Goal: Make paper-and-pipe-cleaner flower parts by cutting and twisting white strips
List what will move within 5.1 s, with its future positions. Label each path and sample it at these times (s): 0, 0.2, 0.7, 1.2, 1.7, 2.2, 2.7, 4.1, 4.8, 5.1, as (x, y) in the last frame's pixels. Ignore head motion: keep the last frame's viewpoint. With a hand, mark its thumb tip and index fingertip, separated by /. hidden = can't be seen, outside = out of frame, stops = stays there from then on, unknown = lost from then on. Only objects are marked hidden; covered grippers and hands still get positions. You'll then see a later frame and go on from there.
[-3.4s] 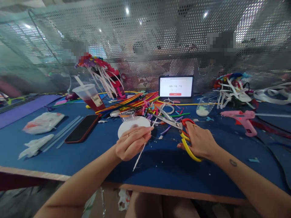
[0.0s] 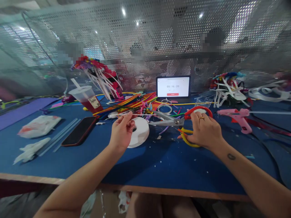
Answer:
large scissors with red and yellow handles: (181, 123) (181, 122) (187, 118) (182, 122) (180, 123) (179, 123) (183, 121) (177, 126) (187, 118) (200, 114)
thin white twisted strip: (135, 117) (137, 117) (139, 116) (139, 115) (142, 119) (142, 119) (142, 119) (145, 120) (145, 120) (159, 128)
left hand: (132, 112)/(132, 117) (134, 114)/(134, 117) (137, 116)/(135, 119) (135, 115)/(134, 117) (141, 119)/(137, 123) (141, 119)/(139, 121) (140, 118)/(138, 121) (142, 120)/(140, 124) (144, 120)/(140, 123) (154, 128)/(150, 133)
right hand: (183, 129)/(191, 115) (182, 129)/(191, 115) (182, 128)/(192, 116) (178, 133)/(188, 118) (177, 133)/(186, 120) (179, 131)/(187, 122) (181, 129)/(185, 121) (175, 137)/(185, 122) (182, 125)/(184, 128) (186, 121)/(187, 127)

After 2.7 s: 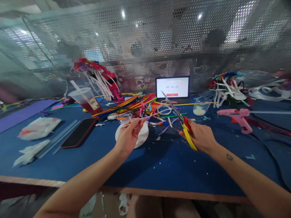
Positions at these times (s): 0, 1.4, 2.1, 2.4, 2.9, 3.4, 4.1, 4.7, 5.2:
large scissors with red and yellow handles: (183, 122) (176, 127) (186, 119) (200, 115) (205, 114) (204, 114) (181, 123) (189, 119) (191, 118)
thin white twisted strip: (141, 120) (143, 122) (144, 122) (158, 129) (163, 129) (165, 136) (151, 127) (150, 127) (151, 129)
left hand: (139, 119)/(137, 122) (141, 121)/(139, 125) (142, 121)/(139, 125) (152, 130)/(149, 134) (140, 121)/(147, 120) (161, 143)/(163, 137) (152, 129)/(153, 131) (151, 134)/(151, 137) (151, 136)/(152, 140)
right hand: (180, 130)/(185, 122) (174, 138)/(185, 123) (181, 126)/(183, 129) (186, 122)/(186, 128) (188, 121)/(192, 125) (186, 124)/(189, 126) (175, 141)/(184, 121) (184, 128)/(193, 114) (187, 124)/(196, 114)

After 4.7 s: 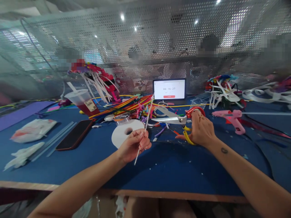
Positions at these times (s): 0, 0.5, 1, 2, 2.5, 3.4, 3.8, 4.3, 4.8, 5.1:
thin white twisted strip: (145, 128) (147, 131) (147, 131) (150, 133) (150, 133) (150, 135) (150, 134) (150, 135) (149, 134) (148, 132)
left hand: (146, 135)/(146, 138) (146, 137)/(147, 141) (147, 137)/(148, 142) (150, 135)/(152, 139) (153, 136)/(154, 140) (152, 135)/(153, 138) (152, 136)/(154, 140) (152, 136)/(154, 139) (151, 136)/(154, 138) (150, 133)/(152, 136)
right hand: (179, 129)/(188, 116) (182, 125)/(191, 115) (184, 124)/(193, 114) (179, 129)/(189, 117) (179, 129)/(189, 119) (179, 130)/(187, 118) (179, 129)/(187, 118) (179, 128)/(190, 117) stops

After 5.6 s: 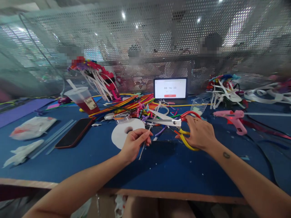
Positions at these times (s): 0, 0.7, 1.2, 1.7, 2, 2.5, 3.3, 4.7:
large scissors with red and yellow handles: (179, 124) (175, 127) (179, 124) (173, 129) (174, 128) (174, 128) (183, 119) (177, 125)
right hand: (178, 132)/(185, 119) (175, 134)/(185, 123) (178, 132)/(184, 122) (174, 137)/(181, 123) (175, 135)/(183, 122) (175, 134)/(184, 124) (180, 129)/(188, 120) (177, 131)/(186, 119)

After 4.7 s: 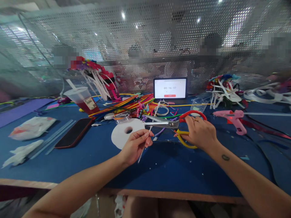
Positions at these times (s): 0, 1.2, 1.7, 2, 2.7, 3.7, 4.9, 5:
large scissors with red and yellow handles: (176, 125) (176, 125) (176, 126) (181, 122) (183, 119) (189, 117) (176, 133) (175, 134)
left hand: (150, 133)/(153, 137) (151, 134)/(153, 135) (150, 132)/(152, 135) (149, 132)/(152, 134) (150, 135)/(153, 135) (151, 132)/(154, 133) (146, 130)/(145, 130) (145, 130)/(145, 131)
right hand: (177, 131)/(186, 119) (177, 131)/(187, 120) (178, 131)/(186, 122) (181, 129)/(188, 120) (183, 126)/(192, 117) (186, 127)/(174, 125) (178, 158)/(176, 133) (180, 159)/(177, 132)

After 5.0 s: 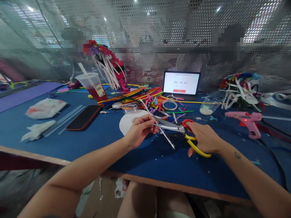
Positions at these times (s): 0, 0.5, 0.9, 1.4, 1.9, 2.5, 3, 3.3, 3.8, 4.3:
large scissors with red and yellow handles: (183, 130) (186, 128) (187, 128) (186, 129) (185, 129) (191, 123) (190, 119) (182, 118) (202, 116) (190, 119)
thin white twisted strip: (158, 124) (154, 122) (152, 119) (153, 118) (153, 118) (153, 119) (160, 128) (169, 137) (176, 136) (165, 125)
left hand: (156, 121)/(155, 123) (153, 120)/(153, 121) (152, 117)/(154, 119) (155, 119)/(157, 119) (155, 119)/(157, 119) (153, 117)/(156, 117) (163, 128)/(164, 120) (172, 138)/(167, 127) (176, 146)/(174, 145) (165, 131)/(164, 131)
right hand: (186, 154)/(184, 128) (188, 147)/(191, 124) (189, 146)/(193, 124) (187, 142)/(193, 124) (187, 138)/(196, 125) (192, 130)/(199, 122) (184, 130)/(185, 128) (173, 133)/(178, 130) (179, 129)/(188, 128) (182, 133)/(188, 120)

